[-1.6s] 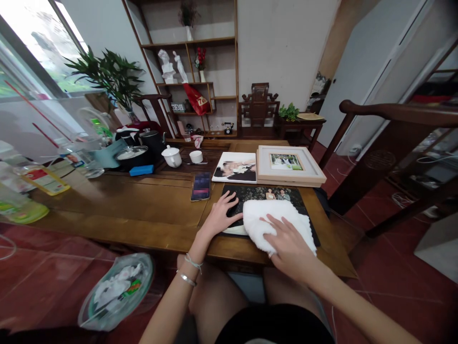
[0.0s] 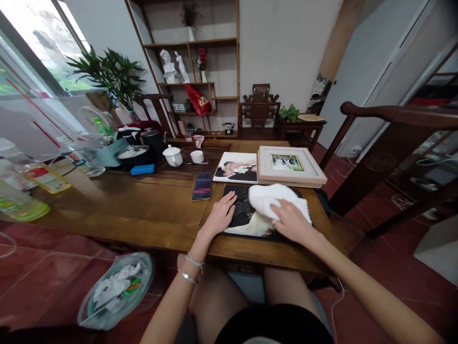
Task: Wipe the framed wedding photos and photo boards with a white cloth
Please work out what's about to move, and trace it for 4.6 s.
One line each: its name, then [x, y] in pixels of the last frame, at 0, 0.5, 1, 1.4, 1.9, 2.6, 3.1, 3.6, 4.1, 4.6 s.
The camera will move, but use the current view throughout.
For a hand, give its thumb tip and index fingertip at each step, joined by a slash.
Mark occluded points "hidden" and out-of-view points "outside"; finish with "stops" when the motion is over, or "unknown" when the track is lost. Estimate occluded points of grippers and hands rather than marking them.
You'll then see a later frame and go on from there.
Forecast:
white cloth: [276, 203] [270, 217] [300, 205] [267, 212] [285, 231] [278, 211] [292, 209] [240, 189] [284, 196] [262, 198]
right hand: [277, 218]/[270, 214] [263, 246]/[251, 235] [289, 219]/[283, 210] [257, 235]/[247, 223] [269, 260]/[264, 250] [261, 233]/[254, 219] [282, 226]/[274, 219] [231, 187]/[231, 184] [278, 201]/[272, 198] [251, 216]/[242, 205]

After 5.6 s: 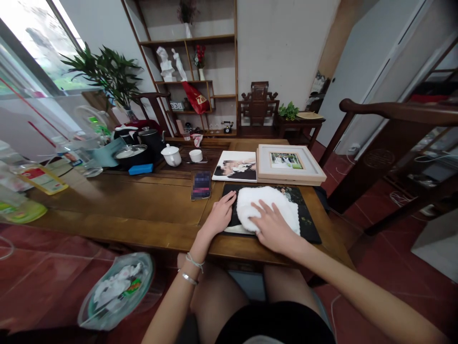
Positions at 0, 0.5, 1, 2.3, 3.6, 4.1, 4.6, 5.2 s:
white cloth: [268, 208] [276, 226] [280, 197] [293, 193] [279, 198] [263, 213] [262, 218] [237, 185]
right hand: [260, 231]/[247, 219] [270, 255]/[256, 244] [277, 215]/[265, 207] [291, 209]/[283, 206] [274, 216]/[262, 205] [254, 244]/[241, 229] [251, 239]/[241, 229] [231, 183]/[228, 179]

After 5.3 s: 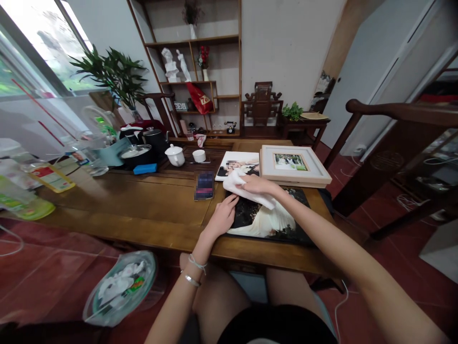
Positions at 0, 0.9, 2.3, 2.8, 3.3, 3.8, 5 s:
white cloth: [245, 188] [271, 203] [268, 222] [406, 216] [338, 236] [367, 211] [307, 219]
dark wedding photo board with white back and stand: [271, 216] [271, 216] [277, 220] [313, 184] [287, 206] [269, 215] [271, 217]
left hand: [233, 208]/[242, 198] [233, 207]/[243, 196] [216, 194]/[207, 183] [243, 212]/[226, 198] [240, 209]/[239, 207] [233, 201]/[231, 203] [240, 211]/[232, 209]
right hand: [239, 186]/[236, 182] [264, 223]/[252, 212] [273, 251]/[264, 252] [321, 209]/[352, 188] [329, 209]/[331, 199] [349, 221]/[367, 204] [311, 240]/[302, 246]

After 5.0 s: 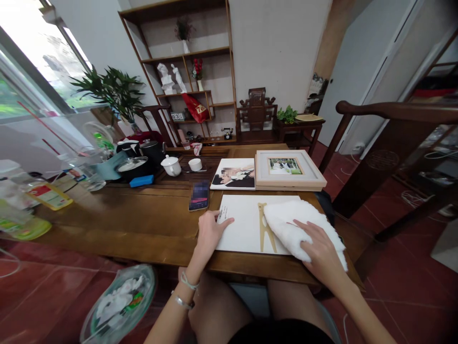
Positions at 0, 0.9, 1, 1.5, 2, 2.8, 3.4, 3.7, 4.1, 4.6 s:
white cloth: [302, 226] [301, 223] [302, 210] [300, 224] [292, 205] [293, 206] [293, 204] [304, 228] [298, 212] [312, 252]
left hand: [234, 220]/[226, 219] [232, 217]/[235, 205] stops
right hand: [307, 248]/[299, 255] [309, 244]/[301, 244] [307, 231]/[299, 228] [301, 250]/[286, 240] [291, 223]/[282, 218] [289, 221]/[281, 215] [286, 218]/[280, 214] [302, 253]/[290, 246] [293, 231]/[285, 225] [313, 280]/[295, 274]

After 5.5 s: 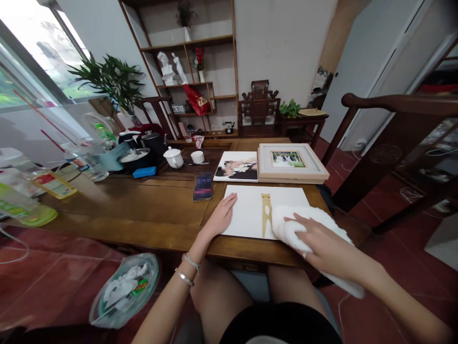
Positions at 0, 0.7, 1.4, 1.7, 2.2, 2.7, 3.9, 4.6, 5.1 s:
white cloth: [311, 233] [296, 231] [286, 227] [276, 199] [263, 220] [269, 229] [290, 195] [266, 190] [305, 215]
right hand: [307, 247]/[295, 243] [292, 256]/[275, 245] [283, 252]/[267, 244] [266, 212]/[257, 207] [251, 242]/[241, 229] [260, 251]/[251, 241] [281, 191]/[274, 190] [259, 190]/[252, 187] [305, 225]/[296, 224]

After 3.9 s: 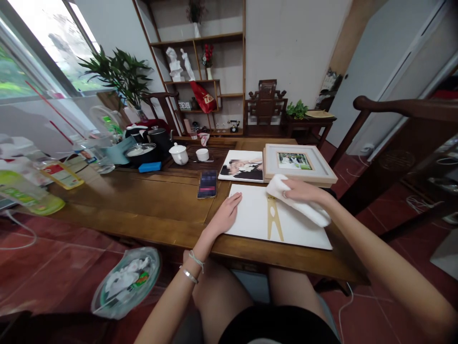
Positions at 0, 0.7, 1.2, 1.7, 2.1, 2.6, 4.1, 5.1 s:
white cloth: [296, 198] [271, 191] [311, 218] [307, 201] [313, 217] [310, 216] [301, 232] [287, 204]
right hand: [287, 193]/[279, 192] [265, 190]/[258, 187] [311, 229]/[301, 227] [302, 213]/[296, 212] [312, 234]/[301, 232] [312, 241]/[295, 236] [302, 258]/[288, 253] [283, 218]/[275, 212]

